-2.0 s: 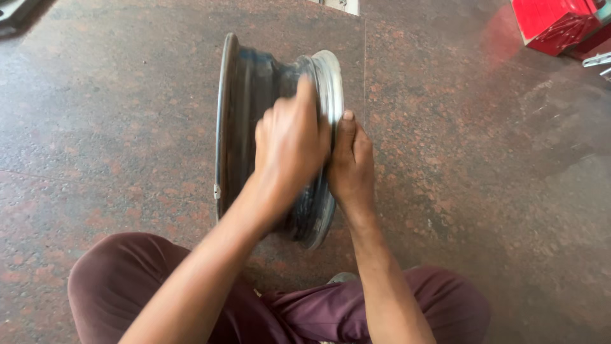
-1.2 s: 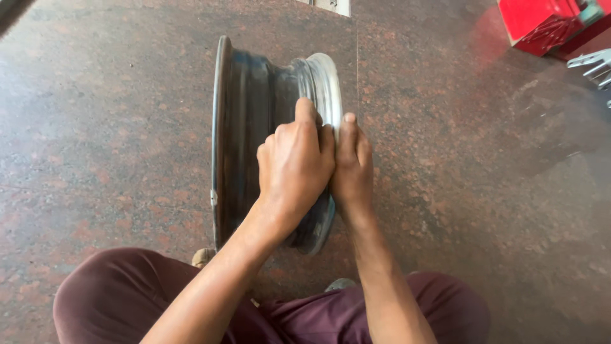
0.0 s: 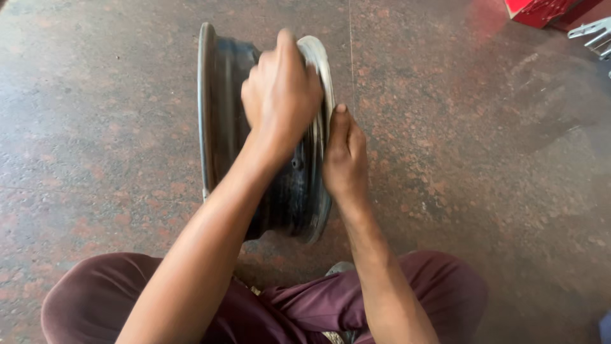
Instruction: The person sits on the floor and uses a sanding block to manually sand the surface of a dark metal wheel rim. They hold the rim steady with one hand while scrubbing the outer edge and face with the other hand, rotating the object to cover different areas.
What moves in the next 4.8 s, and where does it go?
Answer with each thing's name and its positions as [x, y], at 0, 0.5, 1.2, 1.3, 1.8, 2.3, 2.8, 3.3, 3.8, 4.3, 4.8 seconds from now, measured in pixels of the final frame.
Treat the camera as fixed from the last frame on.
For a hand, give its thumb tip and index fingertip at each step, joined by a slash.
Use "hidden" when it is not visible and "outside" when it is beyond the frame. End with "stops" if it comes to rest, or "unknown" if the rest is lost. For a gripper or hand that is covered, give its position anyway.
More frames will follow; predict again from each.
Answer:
dark metal wheel rim: [267, 134] [273, 139] [268, 144] [271, 146] [269, 144] [271, 140] [268, 136] [272, 136] [270, 129] [267, 129] [265, 129]
left hand: [309, 70]/[288, 51] [308, 75]/[294, 62] [307, 70]/[291, 50] [313, 107]/[289, 73] [298, 61]/[289, 50] [312, 99]/[295, 73] [311, 96]/[295, 78] [319, 60]/[297, 46] [316, 102]/[300, 85] [310, 78]/[293, 55] [309, 68]/[290, 55]
right hand: [345, 106]/[325, 136] [343, 103]/[316, 128] [340, 108]/[324, 136] [346, 121]/[320, 142] [340, 120]/[324, 147] [344, 117]/[321, 144] [348, 107]/[323, 134] [348, 92]/[317, 99] [345, 89]/[320, 120] [345, 92]/[320, 119] [335, 77]/[318, 109]

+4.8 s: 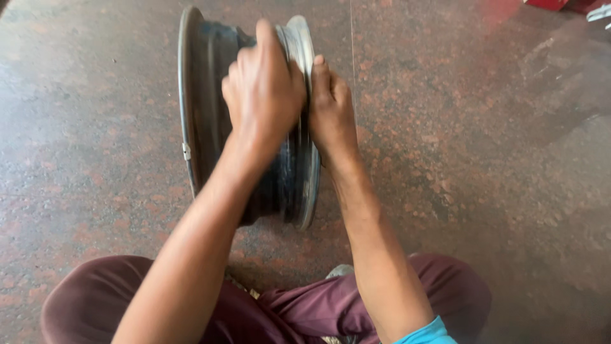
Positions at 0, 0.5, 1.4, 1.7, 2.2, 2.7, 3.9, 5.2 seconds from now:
left hand: [290, 52]/[268, 38] [289, 92]/[274, 77] [295, 80]/[270, 57] [297, 65]/[272, 46] [306, 99]/[278, 77] [291, 54]/[256, 22] [301, 89]/[275, 69] [297, 79]/[274, 64]
right hand: [320, 61]/[304, 96] [323, 60]/[300, 87] [315, 42]/[292, 72] [315, 33]/[286, 52] [330, 55]/[302, 66] [308, 36]/[287, 47] [317, 36]/[292, 52] [311, 39]/[290, 55]

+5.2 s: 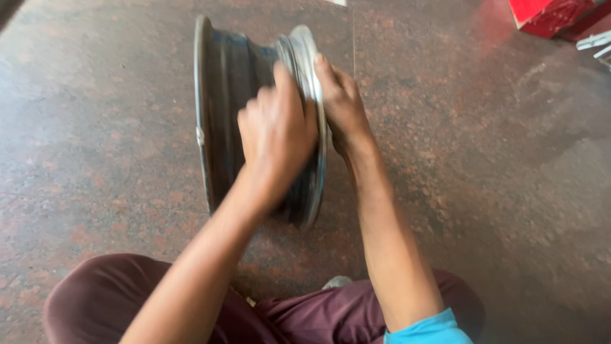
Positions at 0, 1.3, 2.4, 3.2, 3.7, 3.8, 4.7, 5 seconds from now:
dark metal wheel rim: [260, 122] [259, 118] [260, 123] [261, 132] [261, 140] [262, 138] [262, 130] [263, 126]
left hand: [306, 95]/[284, 80] [297, 56]/[277, 41] [299, 76]/[274, 56] [300, 84]/[274, 60] [291, 61]/[273, 39] [287, 44]/[272, 29] [304, 75]/[284, 59] [305, 92]/[284, 72]
right hand: [319, 58]/[298, 72] [319, 53]/[298, 67] [323, 62]/[302, 73] [326, 91]/[303, 106] [336, 120]/[313, 136] [333, 117]/[313, 136] [330, 93]/[305, 110] [327, 81]/[307, 107]

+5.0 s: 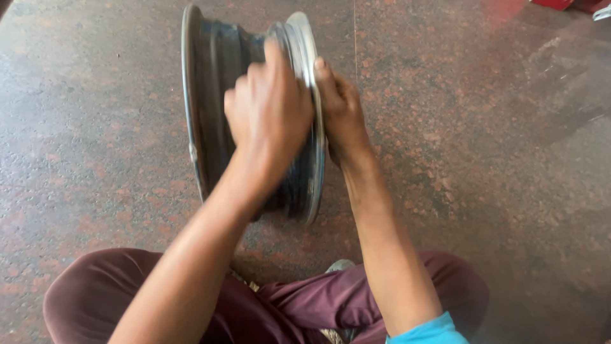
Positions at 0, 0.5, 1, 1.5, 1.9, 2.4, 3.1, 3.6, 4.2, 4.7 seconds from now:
dark metal wheel rim: [253, 117] [256, 120] [253, 122] [253, 117] [251, 109] [251, 115] [251, 112] [251, 114] [244, 104] [255, 116]
left hand: [295, 80]/[272, 59] [294, 56]/[272, 33] [281, 53]/[264, 37] [298, 46]/[273, 22] [300, 63]/[280, 53] [305, 121]/[284, 111] [300, 116]/[278, 100] [293, 76]/[264, 50] [289, 51]/[267, 44] [301, 111]/[273, 81]
right hand: [318, 68]/[299, 95] [320, 72]/[298, 95] [321, 90]/[305, 117] [324, 75]/[297, 85] [322, 60]/[297, 73] [322, 63]/[296, 75] [315, 43]/[297, 69] [313, 53]/[293, 71] [309, 44]/[291, 70] [314, 50]/[296, 67]

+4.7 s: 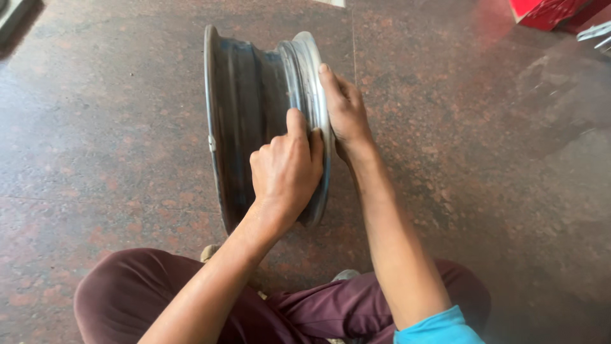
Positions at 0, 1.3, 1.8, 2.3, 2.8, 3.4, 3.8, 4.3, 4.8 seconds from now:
dark metal wheel rim: [268, 130] [269, 133] [262, 129] [265, 147] [263, 122] [264, 114] [265, 115] [267, 112] [255, 108]
folded maroon sandpaper with blue backing: hidden hidden [289, 101] [305, 165] [341, 152] [313, 131] [303, 138] [307, 97] [305, 116]
left hand: [313, 125]/[287, 97] [310, 118]/[284, 93] [298, 92]/[283, 94] [293, 146]/[288, 145] [250, 82]/[231, 59] [263, 87]/[232, 59] [258, 86]/[231, 57] [252, 87]/[235, 65] [265, 85]/[244, 66]
right hand: [325, 69]/[307, 84] [325, 71]/[309, 91] [328, 93]/[310, 103] [323, 192]/[329, 174] [331, 156]/[349, 130] [304, 128]/[313, 114] [295, 134]/[307, 125] [302, 100]/[311, 99] [298, 125]/[317, 105]

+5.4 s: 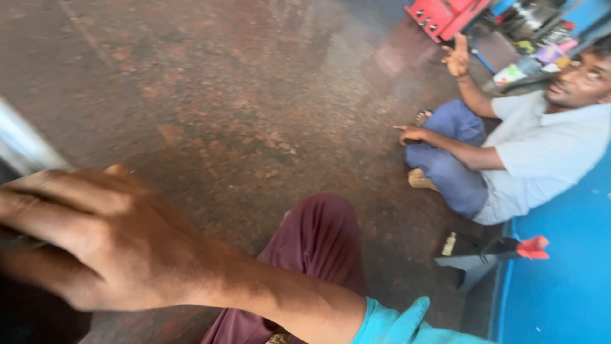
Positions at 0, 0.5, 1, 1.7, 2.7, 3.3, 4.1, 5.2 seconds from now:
dark metal wheel rim: [24, 229] outside outside outside outside outside outside outside
folded maroon sandpaper with blue backing: [16, 213] [39, 224] [77, 217] [48, 192] [22, 172] outside outside outside
left hand: [74, 191]/[58, 156] [16, 250]/outside [49, 242]/outside [54, 265]/[27, 231] outside outside outside outside
right hand: [22, 261]/[14, 215] [61, 234]/[39, 202] [60, 157]/[65, 154] [60, 225]/[52, 184] [37, 200]/[34, 159] outside [3, 165]/[14, 153] outside

